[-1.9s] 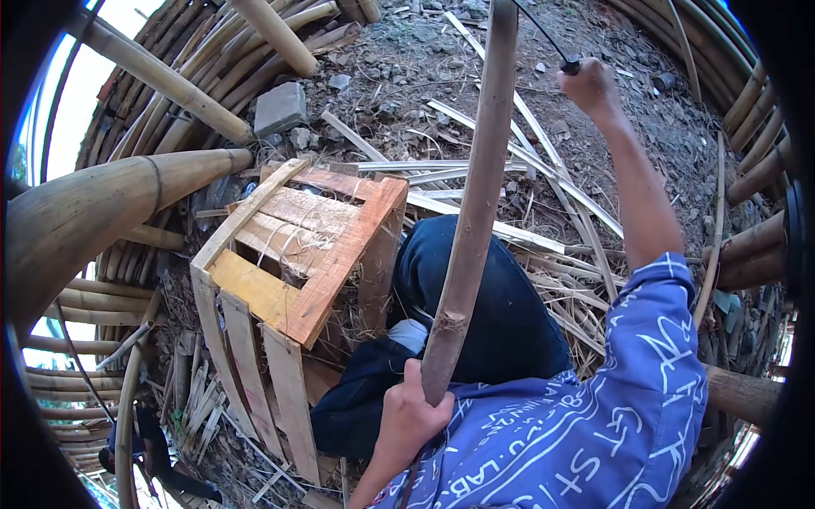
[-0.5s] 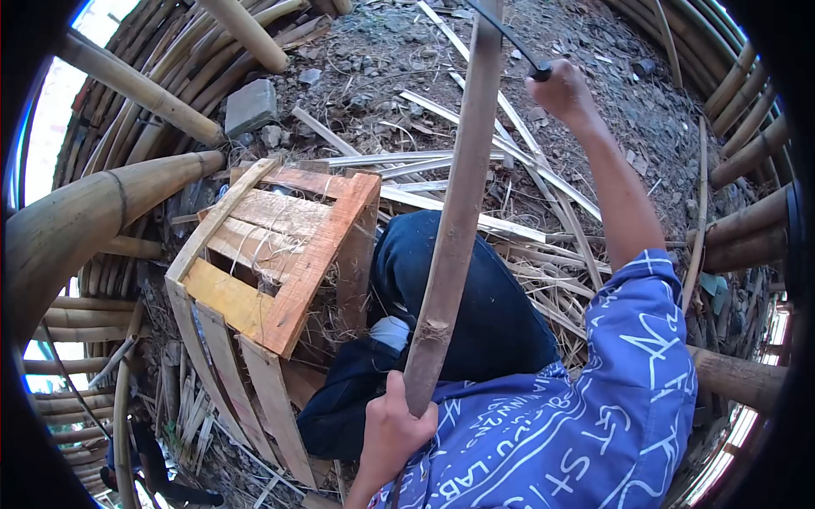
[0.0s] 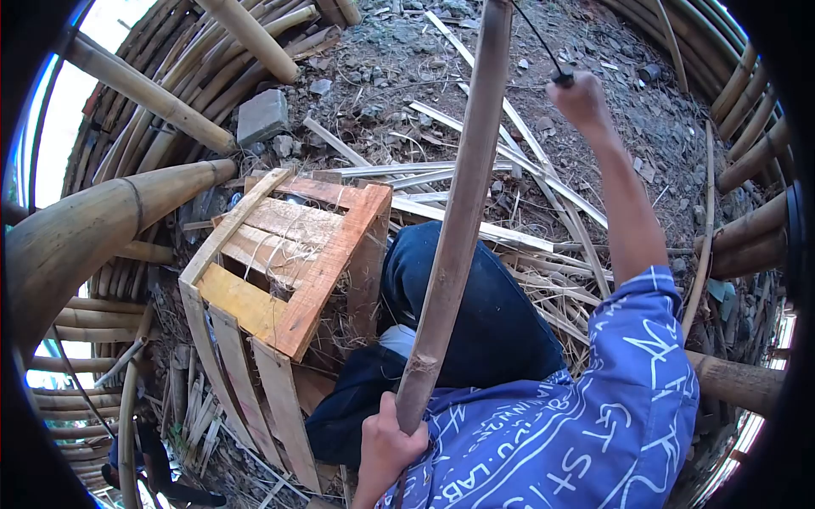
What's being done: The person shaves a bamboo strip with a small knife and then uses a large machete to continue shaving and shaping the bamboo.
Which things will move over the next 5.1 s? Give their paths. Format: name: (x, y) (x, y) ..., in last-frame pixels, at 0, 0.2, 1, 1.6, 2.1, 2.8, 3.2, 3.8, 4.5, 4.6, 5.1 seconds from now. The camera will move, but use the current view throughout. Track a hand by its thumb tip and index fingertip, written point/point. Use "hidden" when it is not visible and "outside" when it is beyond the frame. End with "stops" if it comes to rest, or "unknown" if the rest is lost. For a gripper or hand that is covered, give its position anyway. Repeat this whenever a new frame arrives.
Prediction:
wide split bamboo strip: (463, 214) (465, 220) (462, 226) (465, 219) (482, 199) (479, 228) (489, 212) (500, 219) (500, 214) (494, 213) (473, 252)
large machete: (532, 25) (422, 70) (507, 32) (553, 182) (382, 206) (477, 67) (531, 27) (542, 108) (383, 211) (381, 211) (383, 202)
left hand: (419, 417)/(396, 396) (419, 413)/(396, 398) (417, 425)/(390, 416) (432, 389)/(391, 386) (439, 375)/(407, 382) (440, 392)/(409, 395) (433, 411)/(398, 412) (441, 386)/(411, 381) (474, 331)/(452, 326) (476, 330)/(451, 325) (472, 342)/(445, 341)
right hand: (552, 85)/(559, 95) (535, 136)/(541, 145) (538, 64)/(548, 70) (539, 187)/(546, 192) (511, 231)/(517, 227) (548, 118)/(555, 126) (564, 72)/(578, 76) (552, 198)/(561, 209) (514, 260)/(523, 257) (512, 252)/(520, 251) (516, 215)/(524, 208)

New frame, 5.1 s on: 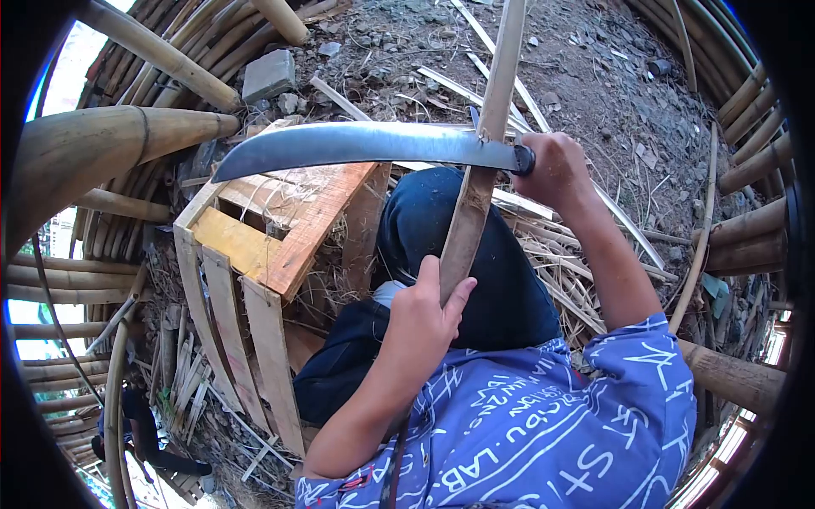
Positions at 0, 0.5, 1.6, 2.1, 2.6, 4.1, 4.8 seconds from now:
wide split bamboo strip: (478, 188) (490, 193) (485, 214) (492, 214) (489, 223) (391, 202) (338, 156)
large machete: (388, 141) (541, 26) (406, 127) (552, 35) (553, 88) (643, 9) (556, 26)
left hand: (473, 280)/(445, 280) (464, 305)/(448, 301) (469, 299)/(459, 315) (452, 324)/(445, 343) (451, 329)/(442, 344) (236, 505)/(207, 484) (381, 240)/(359, 184)
right hand: (520, 163)/(528, 158) (561, 80)/(568, 87) (529, 175)/(538, 171) (568, 84)/(577, 91) (544, 167)/(549, 180) (509, 19)/(526, 30) (412, 57)/(438, 73)

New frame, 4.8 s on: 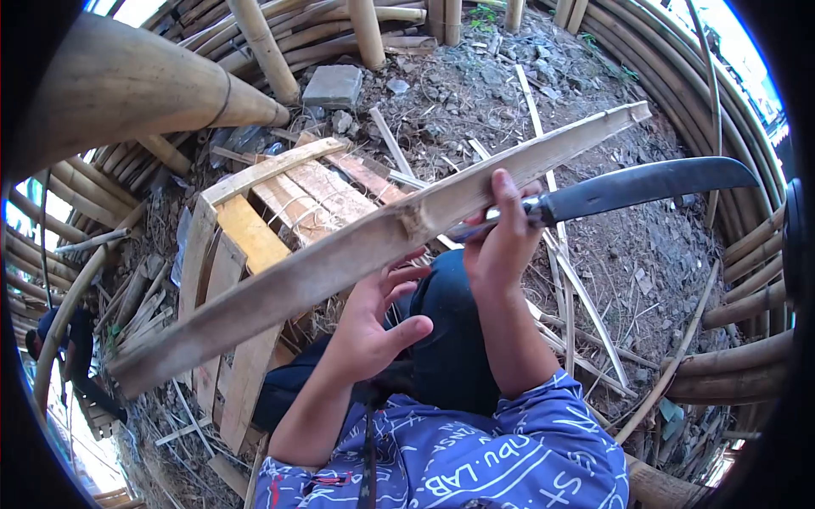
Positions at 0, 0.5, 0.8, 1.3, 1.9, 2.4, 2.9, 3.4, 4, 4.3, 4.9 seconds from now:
wide split bamboo strip: (407, 223) (424, 220) (426, 222) (385, 239) (418, 200) (481, 141) (344, 154) (469, 143) (447, 226) (398, 253) (369, 277)
large machete: (618, 188) (619, 189) (616, 186) (605, 197) (621, 190) (657, 178) (659, 175) (649, 174) (619, 176) (527, 150) (424, 187)
left hand: (425, 310)/(415, 252) (336, 255)/(375, 223) (419, 324)/(433, 300) (345, 382)/(350, 368) (429, 316)/(434, 269) (498, 325)/(512, 297) (474, 366)/(502, 346) (422, 333)/(416, 315) (294, 342)/(261, 281) (306, 392)/(283, 365) (332, 432)/(300, 433)
right hand: (502, 168)/(514, 188) (489, 178)/(504, 196) (495, 177)/(512, 195) (513, 168)/(520, 188) (528, 159)/(535, 177) (584, 142)/(594, 152) (599, 135)/(604, 147) (573, 145)/(581, 153) (536, 168)/(548, 185) (449, 189)/(463, 200) (401, 228)/(402, 237)

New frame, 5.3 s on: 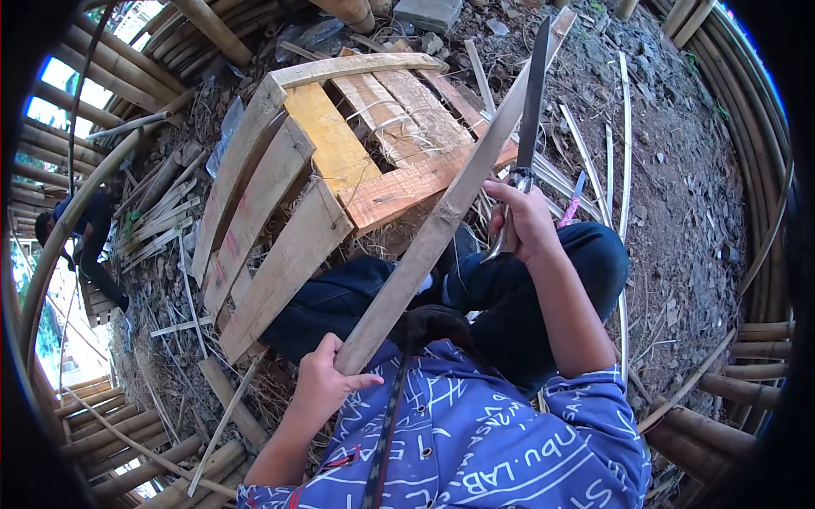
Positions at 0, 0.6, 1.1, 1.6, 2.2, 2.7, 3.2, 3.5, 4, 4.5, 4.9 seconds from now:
wide split bamboo strip: (452, 210) (436, 227) (451, 215) (395, 168) (394, 162) (413, 174) (385, 157) (361, 137) (476, 185) (549, 244) (572, 245)
large machete: (530, 127) (572, 107) (605, 121) (530, 55) (508, 39) (498, 44) (457, 56) (494, 78) (543, 131) (551, 135) (599, 166)
slatted wooden crate: (334, 181) (334, 181) (322, 168) (316, 157) (330, 163) (343, 169) stops
left hand: (384, 379)/(339, 357) (250, 342)/(221, 308) (226, 327)/(197, 306) (213, 298)/(188, 269) (242, 303)/(214, 272) (314, 219)/(300, 163) (374, 196)/(370, 154) (339, 206)/(318, 182) (364, 264)/(352, 227) (484, 317)/(479, 286) (498, 321)/(495, 287)
right hand: (489, 178)/(499, 188) (494, 155)/(505, 164) (525, 150)/(535, 162) (452, 108)/(465, 110) (450, 85)/(461, 92) (454, 112)/(465, 113) (425, 116)/(440, 124) (463, 163)/(473, 178) (522, 239)/(532, 241) (591, 274)/(601, 267) (622, 297)/(631, 290)

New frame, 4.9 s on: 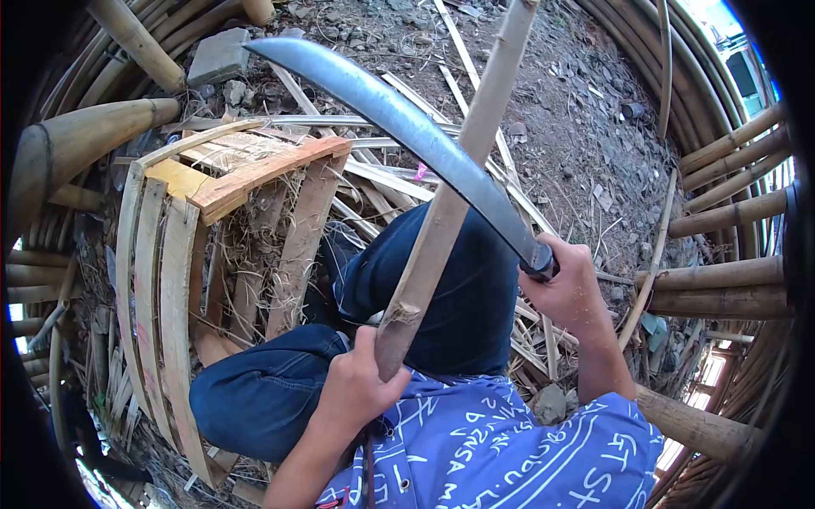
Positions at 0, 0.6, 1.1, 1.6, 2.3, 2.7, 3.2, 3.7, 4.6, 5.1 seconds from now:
wide split bamboo strip: (437, 242) (469, 260) (472, 263) (473, 256) (471, 259) (462, 262) (474, 246) (469, 264) (478, 268) (469, 274)
large machete: (420, 140) (398, 151) (402, 192) (406, 181) (410, 169) (406, 184) (549, 50) (402, 196) (565, 84) (395, 210)
left hand: (401, 362)/(378, 334) (422, 374)/(398, 346) (427, 373)/(402, 350) (422, 376)/(399, 352) (424, 376)/(400, 355) (425, 378)/(400, 359) (421, 386)/(395, 367) (432, 372)/(400, 362) (423, 387)/(399, 373) (435, 372)/(427, 370)
right hand: (523, 267)/(530, 252) (530, 251)/(534, 233) (523, 251)/(535, 241) (525, 237)/(536, 233) (530, 236)/(540, 236) (535, 208)/(541, 207) (566, 100)/(578, 107) (533, 252)/(546, 251) (573, 137)/(582, 143) (521, 266)/(533, 261)

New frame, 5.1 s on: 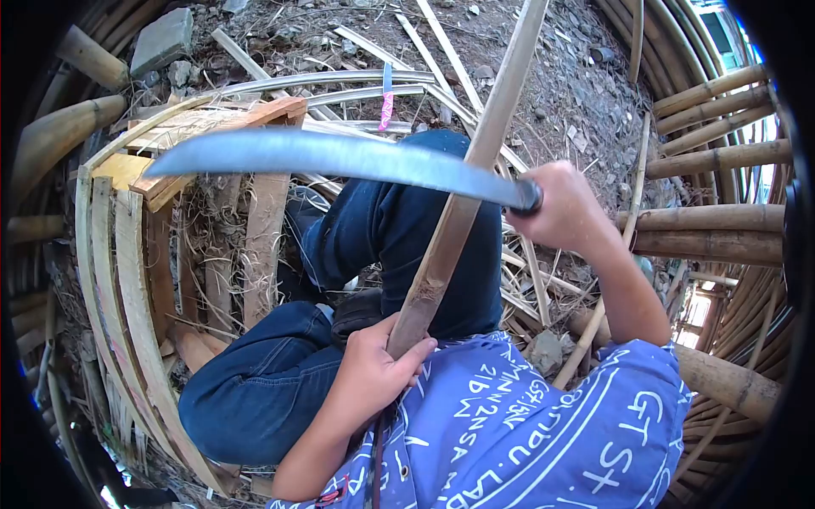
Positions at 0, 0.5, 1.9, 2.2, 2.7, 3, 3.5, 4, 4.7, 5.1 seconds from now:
wide split bamboo strip: (456, 223) (456, 224) (452, 194) (410, 185) (424, 183) (453, 210) (465, 213) (454, 215) (468, 208) (459, 218)
large machete: (363, 159) (365, 162) (513, 34) (497, 48) (587, 46) (601, 66) (531, 50) (548, 25) (381, 125) (367, 123)
left hand: (433, 338)/(424, 337) (438, 330)/(425, 322) (401, 372)/(387, 355) (352, 419)/(317, 394) (278, 449)/(244, 418) (352, 427)/(301, 370) (458, 272)/(450, 285) (438, 281)/(435, 302) (476, 253)/(456, 265) (476, 253)/(461, 266)
right hand: (514, 208)/(526, 201) (514, 190)/(525, 185) (531, 105)/(541, 118) (510, 131)/(501, 121) (524, 79)/(524, 89) (532, 109)/(545, 124) (545, 186)/(550, 188) (563, 156)/(564, 160) (520, 182)/(530, 175) (520, 157)/(524, 152)

